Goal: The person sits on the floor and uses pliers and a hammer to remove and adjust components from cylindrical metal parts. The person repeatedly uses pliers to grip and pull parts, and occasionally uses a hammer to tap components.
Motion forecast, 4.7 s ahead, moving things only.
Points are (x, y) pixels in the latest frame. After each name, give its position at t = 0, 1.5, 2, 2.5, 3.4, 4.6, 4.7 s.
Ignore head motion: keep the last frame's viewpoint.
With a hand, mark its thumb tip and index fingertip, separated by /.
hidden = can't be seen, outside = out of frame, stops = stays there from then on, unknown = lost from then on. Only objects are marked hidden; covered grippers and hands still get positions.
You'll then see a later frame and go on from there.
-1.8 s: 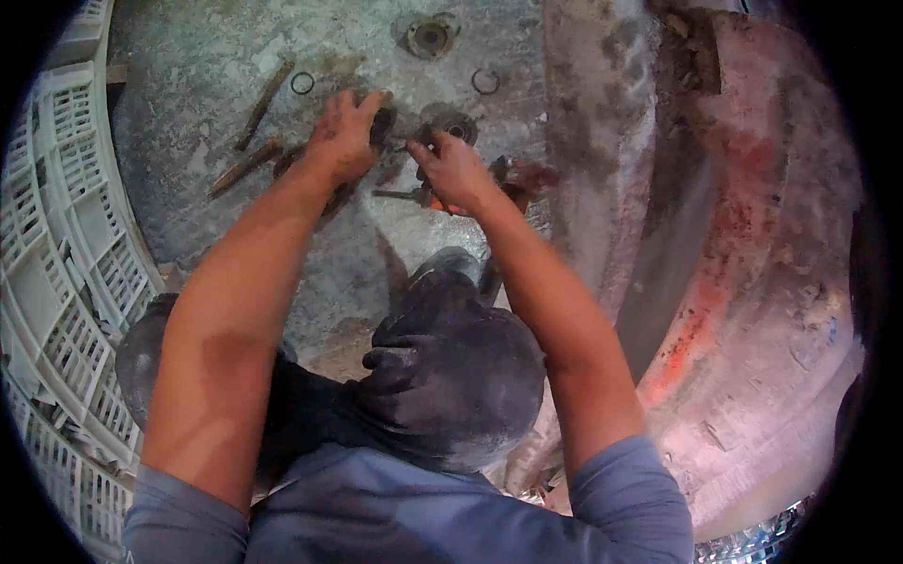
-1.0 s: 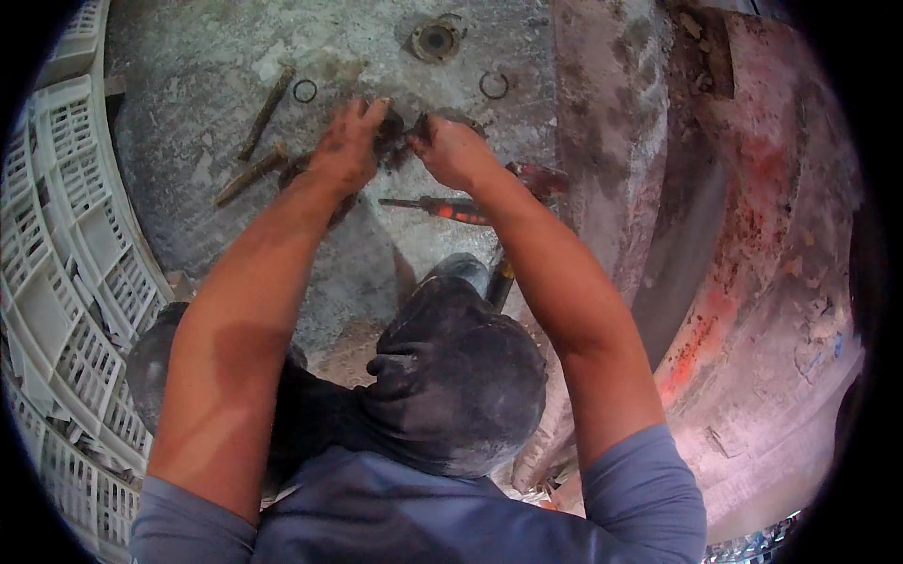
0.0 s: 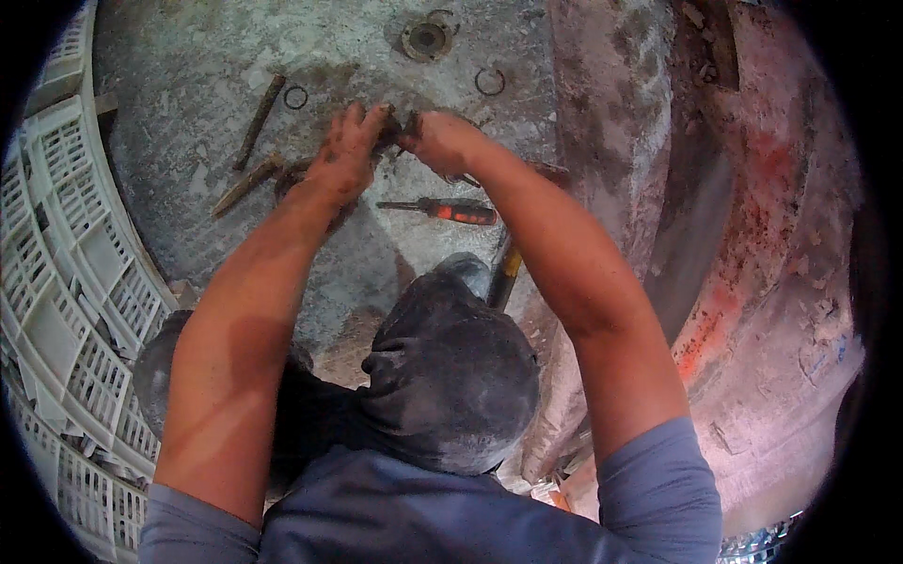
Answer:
cylindrical metal shaft with flange: (387, 130) (376, 136) (376, 136) (376, 138) (368, 133) (371, 141) (374, 142)
dark metal pliers: (411, 125) (410, 140) (403, 145) (402, 153) (400, 144) stops
left hand: (355, 156)/(382, 111) (379, 162)/(365, 117) (380, 160)/(365, 123) (392, 155)/(365, 120) (387, 152)/(356, 118) (396, 157)/(358, 123) (399, 157)/(359, 125)
right hand: (397, 143)/(412, 144) (402, 151)/(413, 141) (413, 155)/(412, 145) (413, 166)/(412, 150) (415, 156)/(410, 144) (399, 150)/(413, 145) (399, 152)/(413, 148)

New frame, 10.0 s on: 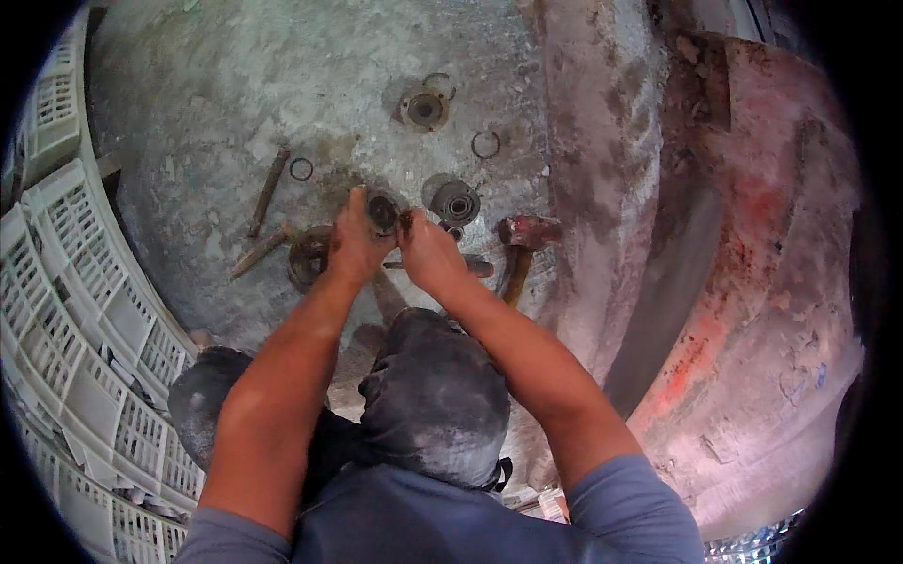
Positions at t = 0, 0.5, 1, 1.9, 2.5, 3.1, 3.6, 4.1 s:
left hand: (400, 226)/(367, 193) (403, 221)/(370, 192) (401, 222)/(371, 190) (401, 223)/(370, 190) (400, 226)/(368, 191) (400, 221)/(371, 193) (391, 228)/(367, 184) (380, 226)/(362, 177)

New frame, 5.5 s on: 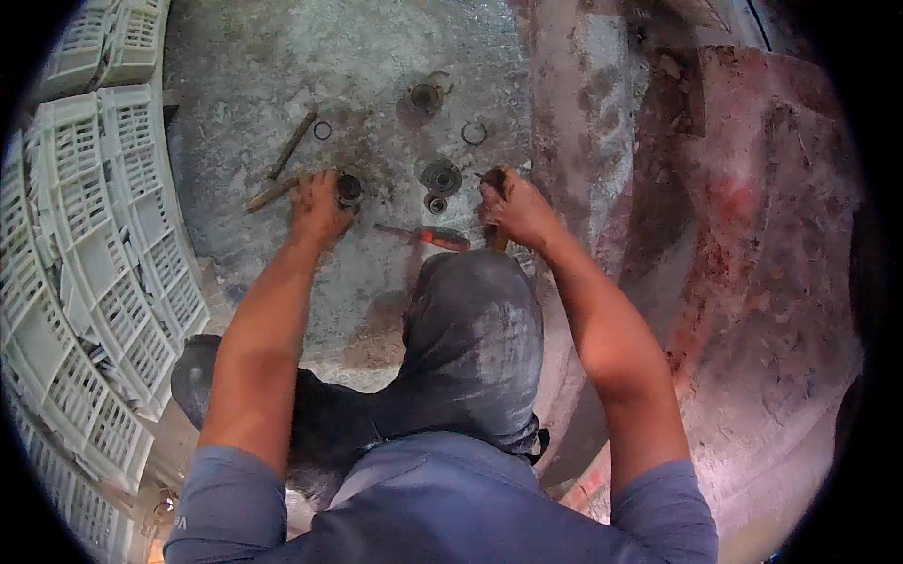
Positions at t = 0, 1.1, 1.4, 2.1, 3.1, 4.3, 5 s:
dark metal pliers: (492, 179) (429, 290) (423, 368) (373, 261) (336, 177) (331, 194) (332, 187)
orange and black screwdriver: (429, 237) (429, 237) (429, 237) (429, 237) (423, 235) (403, 265) (400, 236)
left hand: (349, 212)/(336, 169) (250, 231)/(244, 211) (272, 291)/(266, 260) (352, 275)/(353, 265) (342, 186)/(334, 171) (325, 193)/(319, 195) (330, 193)/(323, 189)
right hand: (483, 188)/(489, 177) (421, 304)/(416, 295) (414, 381)/(408, 368) (370, 260)/(376, 258) (419, 256)/(425, 245) (393, 297)/(406, 290) (379, 277)/(386, 272)

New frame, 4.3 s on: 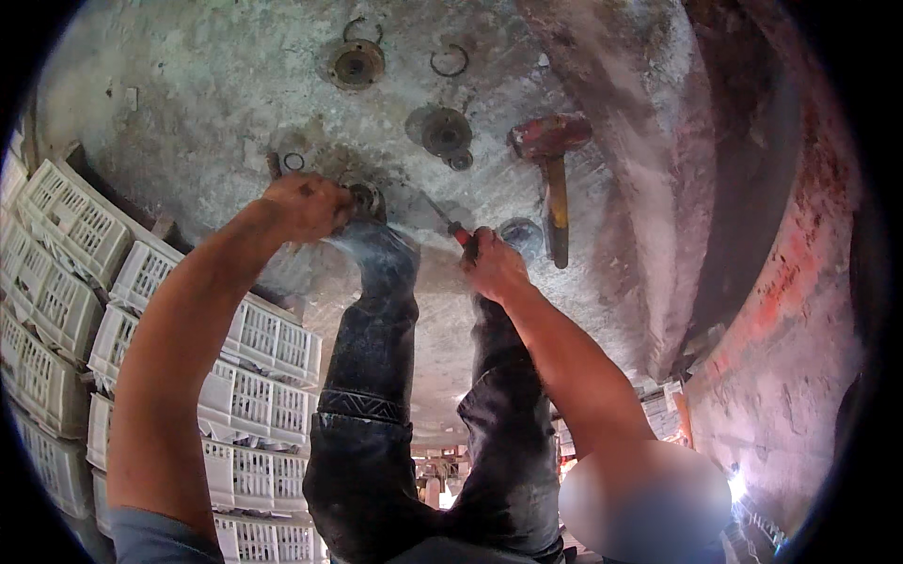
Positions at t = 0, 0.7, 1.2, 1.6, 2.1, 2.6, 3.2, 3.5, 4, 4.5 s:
orange and black screwdriver: (459, 233) (427, 243) (412, 258) (420, 239) (419, 199) (410, 209) (397, 190) (415, 210) (410, 215) (423, 221)
right hand: (466, 259)/(479, 243) (433, 274)/(440, 259) (408, 278)/(414, 268) (429, 260)/(432, 242) (412, 227)/(436, 219) (368, 216)/(391, 220) (375, 214)/(400, 205) (413, 230)/(426, 213) (403, 234)/(418, 221) (425, 243)/(428, 232)

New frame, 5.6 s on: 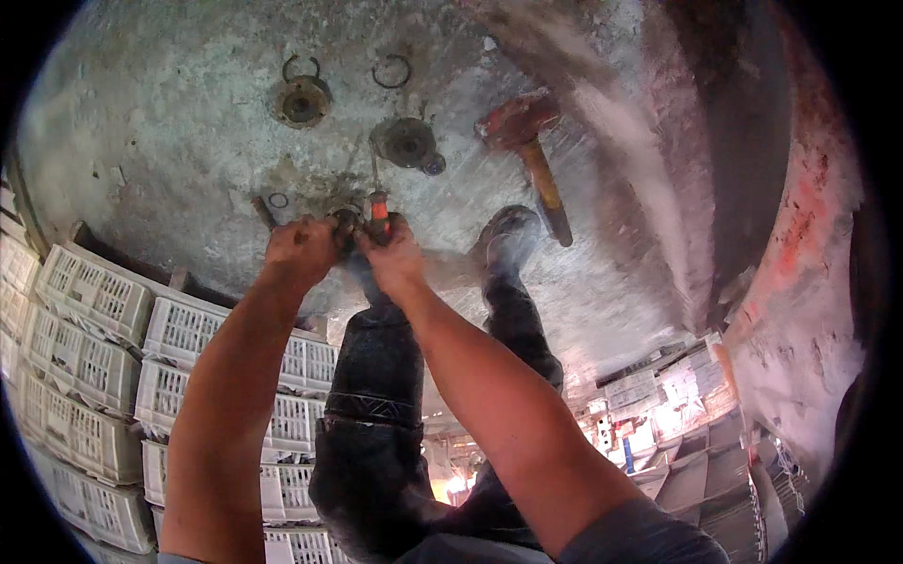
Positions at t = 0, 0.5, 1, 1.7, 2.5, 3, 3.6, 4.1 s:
dark metal pliers: (337, 233) hidden hidden hidden (315, 220) (311, 222) (312, 226) (312, 211)
orange and black screwdriver: (378, 206) (380, 200) (372, 180) (396, 230) (406, 254) (411, 249) (412, 253) (420, 246)
left hand: (337, 235)/(327, 231) (337, 232)/(334, 230) (330, 225)/(328, 217) (312, 218)/(307, 215) (317, 222)/(304, 219) (313, 223)/(295, 228) (316, 224)/(302, 226) (313, 220)/(304, 204)
right hand: (357, 231)/(381, 223) (358, 224)/(375, 220) (361, 210)/(386, 190) (398, 252)/(408, 233) (411, 274)/(416, 256) (414, 270)/(420, 247) (413, 274)/(421, 250) (422, 265)/(431, 243)

